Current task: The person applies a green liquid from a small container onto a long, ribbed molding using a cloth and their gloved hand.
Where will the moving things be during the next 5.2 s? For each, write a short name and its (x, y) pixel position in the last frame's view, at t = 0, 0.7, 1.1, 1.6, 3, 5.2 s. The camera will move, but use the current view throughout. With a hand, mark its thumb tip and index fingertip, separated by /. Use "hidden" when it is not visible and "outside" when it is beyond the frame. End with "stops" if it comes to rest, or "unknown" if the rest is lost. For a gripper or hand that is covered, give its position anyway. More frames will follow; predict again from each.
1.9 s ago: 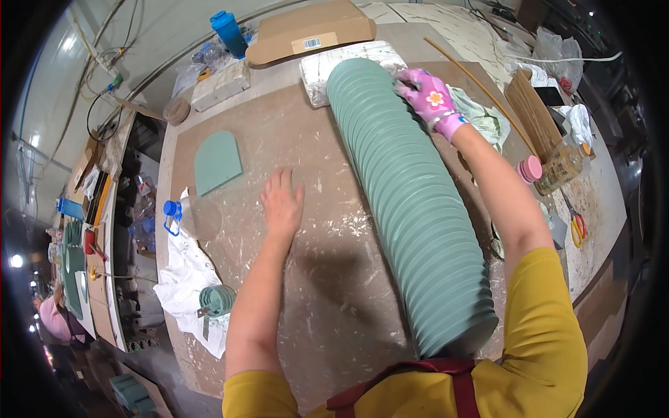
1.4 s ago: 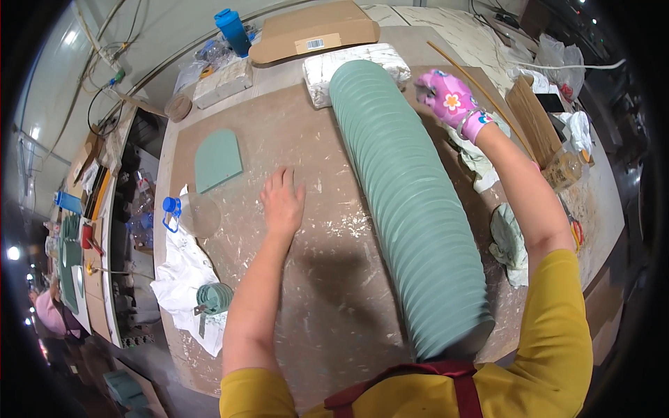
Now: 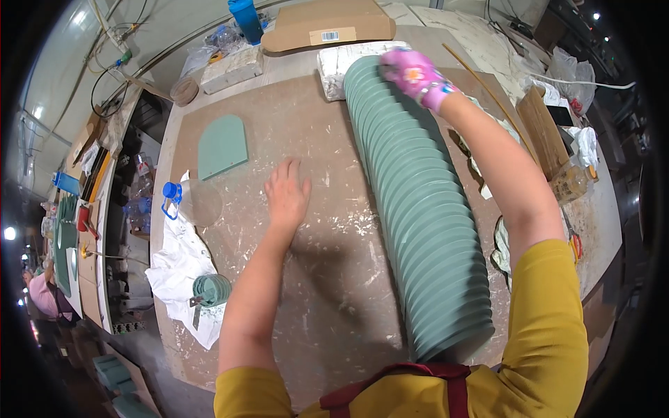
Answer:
small green-stained sponge: (385, 70) (386, 63) hidden hidden (407, 160) hidden
right hand: (387, 70)/(388, 70) (386, 64)/(388, 61) (351, 80)/(356, 81) (351, 84)/(347, 85) (422, 145)/(398, 136) (351, 74)/(351, 68)

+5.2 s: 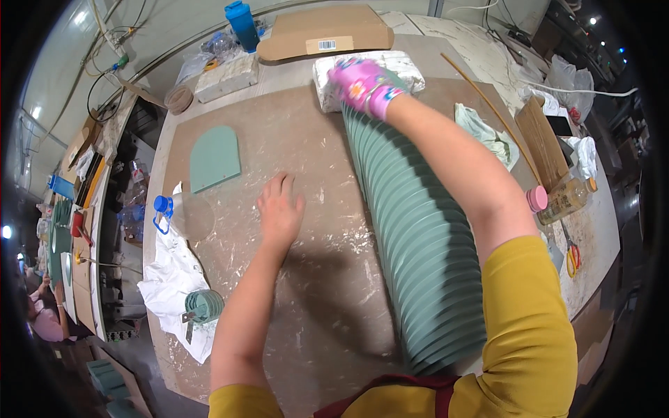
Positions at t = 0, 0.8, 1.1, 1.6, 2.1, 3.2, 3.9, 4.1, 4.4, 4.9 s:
small green-stained sponge: hidden (389, 69) (405, 89) (390, 77) (393, 88) (421, 98) (433, 134) (421, 108) (439, 158) (448, 150)
left hand: (298, 196)/(289, 175) (300, 211)/(287, 190) (295, 218)/(280, 198) stops
right hand: (342, 85)/(342, 79) (395, 67)/(397, 60) (401, 86)/(404, 82) (397, 81)/(394, 70) (397, 92)/(394, 79) (420, 106)/(419, 96) (429, 140)/(426, 126) (424, 125)/(421, 111) (437, 156)/(435, 144) (449, 160)/(447, 144)

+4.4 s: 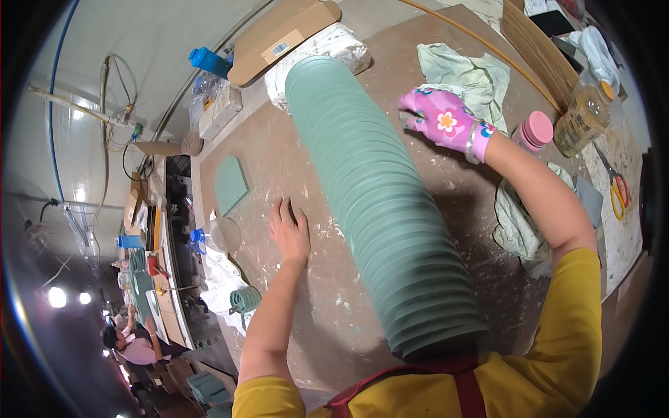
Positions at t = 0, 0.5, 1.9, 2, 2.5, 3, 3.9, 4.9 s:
small green-stained sponge: (406, 117) (398, 110) (386, 166) (424, 175) (425, 172) (441, 208) (478, 252) (492, 291)
right hand: (400, 117)/(398, 104) (402, 122)/(397, 104) (395, 183)/(386, 162) (421, 184)/(417, 165) (425, 187)/(421, 167) (447, 220)/(443, 197) (475, 251)/(474, 233) (500, 295)/(495, 276)

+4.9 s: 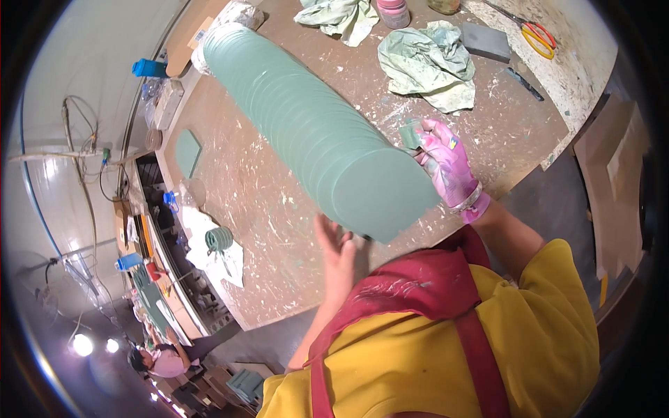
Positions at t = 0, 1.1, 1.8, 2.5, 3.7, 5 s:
row of green arch-shaped panels: (311, 131) (303, 133) (319, 137) (319, 121) (267, 142) (305, 139)
small green-stained sponge: (411, 136) (376, 140) (429, 160) (315, 180) (234, 253) (241, 261)
green-stained white rag: (426, 66) (426, 66) (426, 66) (426, 66) (426, 66) (442, 83)
left hand: (351, 233)/(314, 212) (366, 223)/(325, 208) (369, 218)/(331, 202) (388, 214)/(345, 196) (273, 283)/(270, 279) (381, 205)/(332, 184)
right hand: (418, 135)/(410, 124) (375, 151)/(367, 128) (433, 167)/(424, 143) (342, 173)/(321, 157) (241, 253)/(241, 241) (436, 53)/(434, 40)

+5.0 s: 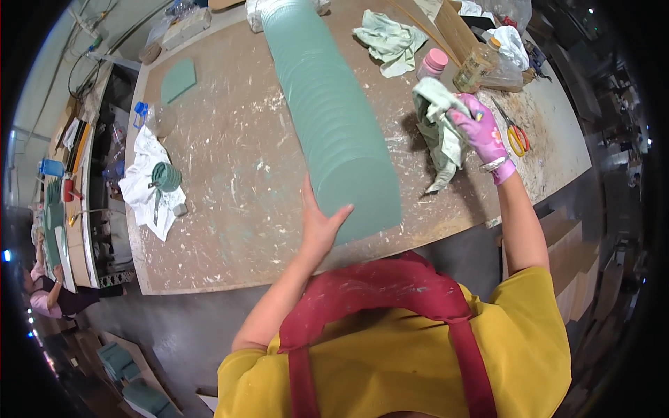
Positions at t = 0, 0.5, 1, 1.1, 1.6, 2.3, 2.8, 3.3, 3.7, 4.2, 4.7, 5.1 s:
row of green arch-shaped panels: (329, 113) (332, 121) (328, 122) (325, 123) (329, 108) (331, 117) (335, 118) (325, 118) (320, 116) (315, 111) (323, 115) (323, 116)
green-stained white rag: (441, 131) (425, 163) (374, 193) (360, 192) (349, 174) (359, 193) (369, 186) (382, 152) (363, 159) (371, 151) (384, 112) (389, 147)
left hand: (351, 204)/(311, 170) (352, 203)/(310, 170) (351, 203)/(338, 179) (350, 201)/(332, 177) (346, 201)/(313, 177) (338, 202)/(331, 187) (342, 204)/(325, 182) (351, 190)/(306, 163) (354, 191)/(326, 165) (358, 190)/(310, 159) (355, 192)/(309, 161) (348, 195)/(306, 163)
right hand: (452, 108)/(453, 100) (417, 141)/(419, 112) (330, 205)/(315, 198) (333, 189)/(319, 180) (349, 170)/(333, 143) (301, 234)/(288, 223) (312, 204)/(302, 199) (391, 111)/(388, 86) (313, 189)/(310, 183) (369, 123)/(360, 104) (387, 30)/(373, 21) (379, 114)/(374, 106)

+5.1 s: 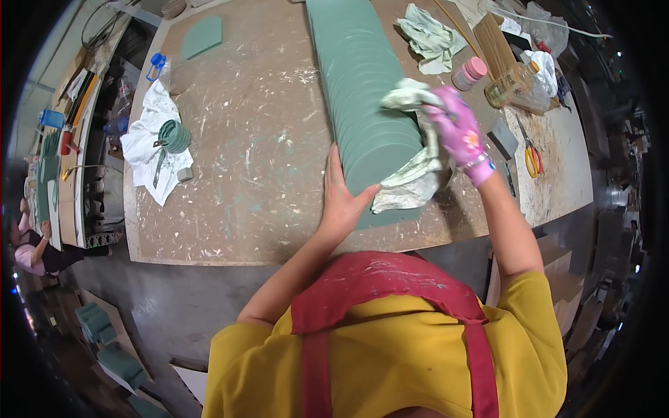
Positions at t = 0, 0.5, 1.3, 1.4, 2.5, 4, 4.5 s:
row of green arch-shaped panels: (364, 102) (352, 87) (362, 97) (365, 96) (357, 93) (358, 93) (367, 94)
green-stained white rag: (420, 146) (380, 134) (416, 139) (429, 153) (384, 100) (383, 97) (408, 102)
left hand: (368, 186)/(331, 146) (367, 191)/(347, 160) (369, 188)/(332, 155) (369, 188)/(332, 154) (370, 175)/(334, 137) (373, 181)/(344, 158) (379, 180)/(337, 142)
right hand: (418, 112)/(413, 103) (326, 163)/(319, 152) (421, 128)/(420, 114) (426, 137)/(425, 126) (343, 125)/(335, 118) (344, 124)/(333, 112) (411, 96)/(410, 87)

